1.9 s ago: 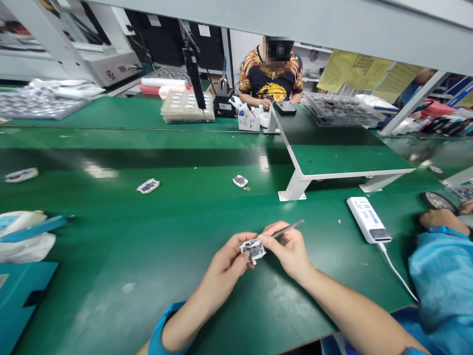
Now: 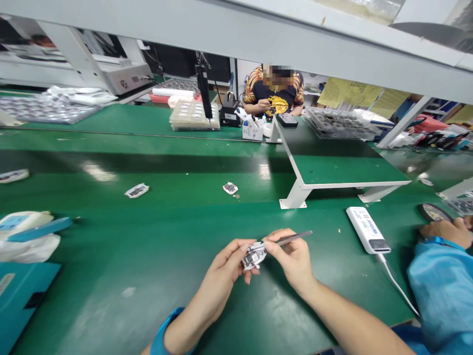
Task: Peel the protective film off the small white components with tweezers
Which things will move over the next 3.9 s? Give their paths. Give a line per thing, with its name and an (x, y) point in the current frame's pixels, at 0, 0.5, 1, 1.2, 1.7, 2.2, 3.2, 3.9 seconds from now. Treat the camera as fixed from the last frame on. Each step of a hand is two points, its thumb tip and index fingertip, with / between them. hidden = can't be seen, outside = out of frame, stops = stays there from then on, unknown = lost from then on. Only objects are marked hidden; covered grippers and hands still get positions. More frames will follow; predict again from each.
small white plastic component: (254, 256) (254, 261) (250, 264) (251, 264) (251, 265) (252, 266) (252, 258) (251, 259)
metal tweezers: (285, 240) (283, 241) (285, 259) (284, 249) stops
left hand: (254, 243)/(259, 247) (256, 245)/(260, 252) (255, 249)/(256, 255) (254, 248)/(257, 255) (256, 248)/(257, 257) (257, 250)/(256, 260) (254, 248)/(256, 252) (254, 249)/(257, 252)
right hand: (266, 243)/(269, 241) (263, 246)/(266, 246) (260, 261)/(260, 263) (262, 254)/(263, 256) (260, 254)/(262, 255) (260, 253)/(261, 254) (261, 250)/(262, 250) (261, 252)/(263, 251)

